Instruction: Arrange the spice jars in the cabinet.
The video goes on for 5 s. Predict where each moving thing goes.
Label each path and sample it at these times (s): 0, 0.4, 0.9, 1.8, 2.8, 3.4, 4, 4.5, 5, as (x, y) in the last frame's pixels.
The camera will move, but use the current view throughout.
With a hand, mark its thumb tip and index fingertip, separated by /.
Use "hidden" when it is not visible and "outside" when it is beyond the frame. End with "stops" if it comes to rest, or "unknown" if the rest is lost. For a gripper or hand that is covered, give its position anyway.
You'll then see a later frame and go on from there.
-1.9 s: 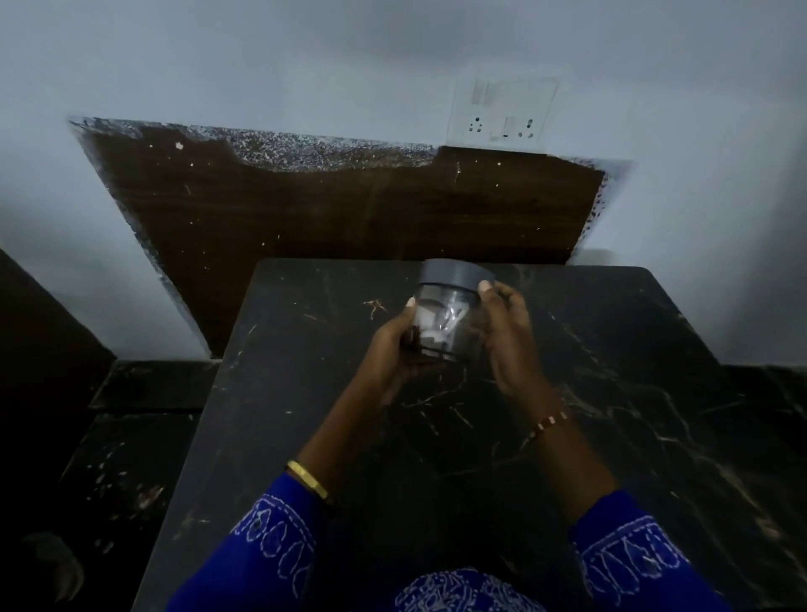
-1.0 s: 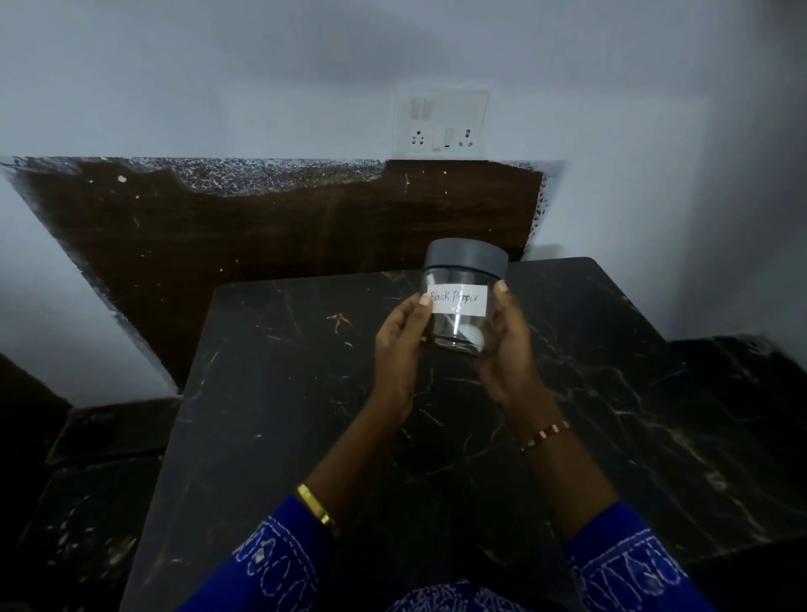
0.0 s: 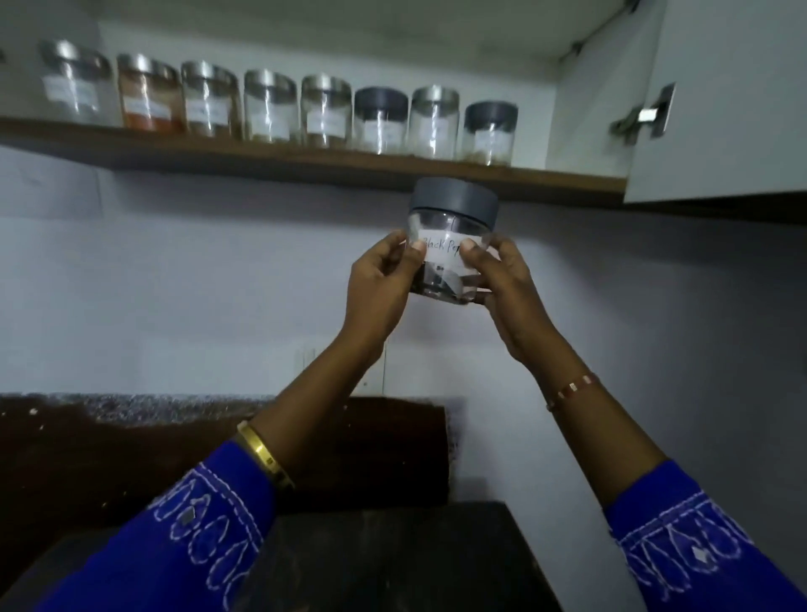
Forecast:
grey-lidded black pepper jar with spoon: (449, 240) (540, 107) (553, 134) (548, 147) stops
steel-lidded black pepper jar: (76, 83) (76, 83) (76, 83) (76, 83) (76, 83) (76, 83) (75, 91) (76, 96) (97, 107)
steel-lidded red chilli powder jar: (150, 95) (150, 95) (150, 95) (150, 95) (150, 95) (150, 95) (143, 103) (157, 113) (225, 141)
left hand: (417, 243)/(416, 230) (531, 99)/(511, 89) (542, 154)/(544, 110) (545, 164)/(536, 170) (272, 128)/(274, 116) (28, 114)/(47, 105) (78, 118)/(95, 133) (90, 138)/(93, 153) (114, 146)/(115, 153)
right hand: (457, 244)/(468, 231) (539, 106)/(559, 86) (563, 129)/(582, 123) (567, 169)/(567, 167) (365, 165)/(374, 129) (122, 147)/(150, 137) (140, 125)/(153, 134) (148, 143)/(160, 146) (227, 185)/(242, 183)

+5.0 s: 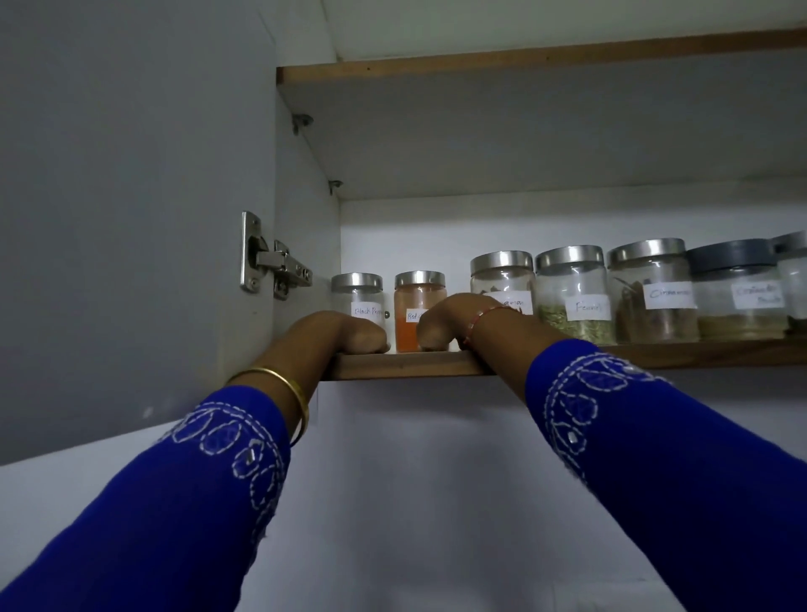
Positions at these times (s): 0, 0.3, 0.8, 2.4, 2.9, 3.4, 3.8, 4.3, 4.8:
steel-lidded cumin jar: (502, 285) (502, 285) (502, 285) (490, 301) stops
steel-lidded fennel jar: (574, 294) (574, 294) (574, 294) (543, 301) (516, 304) (537, 307) stops
left hand: (383, 350)/(376, 355) (372, 351)/(361, 344) (377, 334)/(373, 344) (537, 336)/(518, 338) (531, 340)/(523, 347) (531, 312)/(528, 312) (547, 308)/(539, 327) (607, 319)/(573, 332) outside/(728, 336)
right hand: (426, 358)/(435, 352) (430, 351)/(441, 342) (426, 349)/(427, 336) (563, 344)/(558, 346) (532, 349)/(533, 340) (562, 331)/(557, 332) (639, 305)/(630, 322) (685, 305)/(672, 321) outside/(789, 317)

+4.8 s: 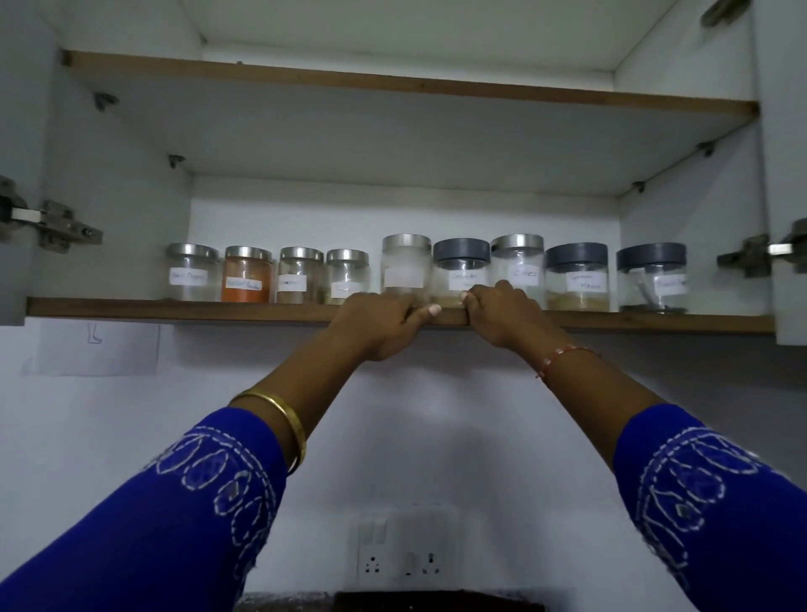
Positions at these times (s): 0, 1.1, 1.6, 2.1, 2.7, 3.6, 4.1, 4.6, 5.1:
steel-lidded cinnamon jar: (406, 268) (407, 274) (409, 277) stops
grey-lidded coriander powder jar: (462, 270) (453, 280) stops
steel-lidded cloves jar: (518, 266) (518, 266) (518, 266) (518, 266) (518, 266) (518, 276) (510, 280) (507, 282) (512, 271)
grey-lidded garam masala jar: (577, 278) (577, 278) (577, 278) (577, 278) (577, 278) (571, 280) (547, 287) (529, 289) (552, 290)
left hand: (432, 304)/(414, 306) (438, 307)/(430, 323) unknown
right hand: (467, 291)/(472, 297) (448, 306)/(450, 298) unknown

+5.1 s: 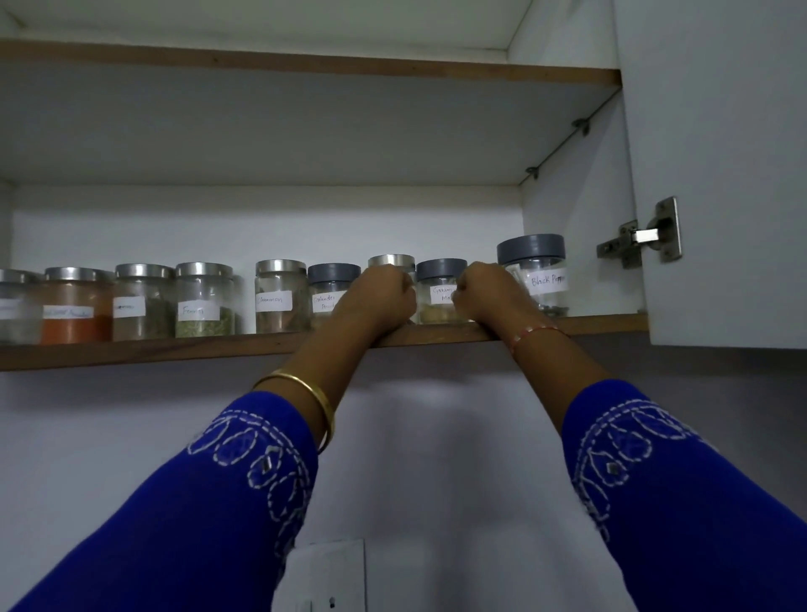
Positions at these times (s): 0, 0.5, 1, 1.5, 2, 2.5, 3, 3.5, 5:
grey-lidded black pepper jar with spoon: (533, 274) (533, 274) (533, 274) (536, 273) (515, 279) (498, 282) stops
left hand: (406, 284)/(410, 294) (413, 330)/(416, 317) (428, 347)/(417, 316) (562, 317)/(545, 308) (533, 308)/(528, 311) (511, 310)/(500, 318) (500, 306)/(489, 305) (488, 333)/(479, 309) outside
right hand: (463, 292)/(464, 295) (484, 315)/(497, 319) (510, 336)/(511, 324) (575, 291)/(579, 271) (555, 293)/(540, 290) (508, 314)/(504, 310) (528, 299)/(527, 290) (573, 325)/(568, 294) outside

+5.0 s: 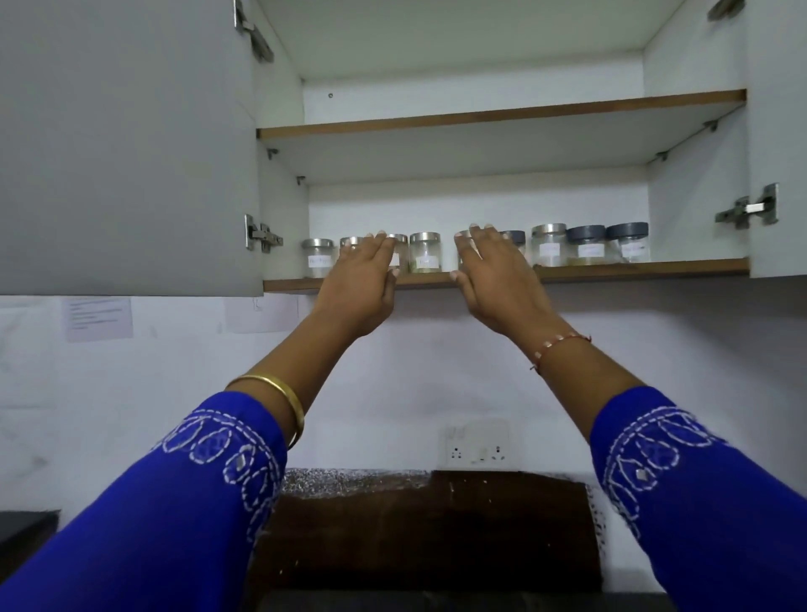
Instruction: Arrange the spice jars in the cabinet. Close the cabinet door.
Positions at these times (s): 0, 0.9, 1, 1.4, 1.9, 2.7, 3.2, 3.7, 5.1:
left-hinged wooden cabinet door: (126, 145) (126, 145) (126, 145) (126, 145) (45, 55) (173, 51) (348, 128) (364, 171) (471, 192)
left hand: (390, 267)/(392, 231) (119, 216)/(122, 166) (27, 171)/(32, 117) outside outside (136, 116)/(76, 24) (433, 226)/(412, 169) (448, 272)/(451, 230) (455, 294)/(459, 250)
right hand: (458, 270)/(465, 234) (230, 277)/(241, 227) (149, 270)/(167, 211) outside outside (97, 259)/(156, 203) (410, 263)/(423, 253) (481, 267)/(499, 233) (501, 291)/(495, 281)

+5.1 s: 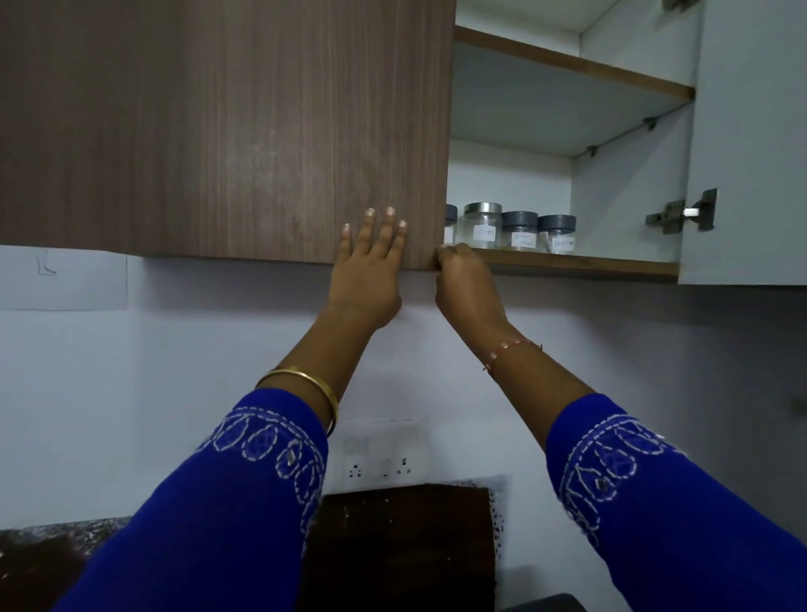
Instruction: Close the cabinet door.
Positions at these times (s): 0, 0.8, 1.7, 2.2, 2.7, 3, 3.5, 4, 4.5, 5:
right-hinged wooden cabinet door: (750, 141) (750, 141) outside outside outside outside (672, 75) (581, 98) (561, 131) (562, 143)
left hand: (387, 273)/(399, 209) (768, 211)/(789, 152) outside outside outside outside (598, 134)/(588, 81) (456, 233)/(452, 189) (440, 273)/(427, 221) (401, 264)/(402, 215)
right hand: (448, 274)/(440, 260) outside outside outside outside outside (534, 257)/(581, 194) (462, 282)/(479, 230) (456, 275)/(463, 233) (447, 272)/(456, 232)

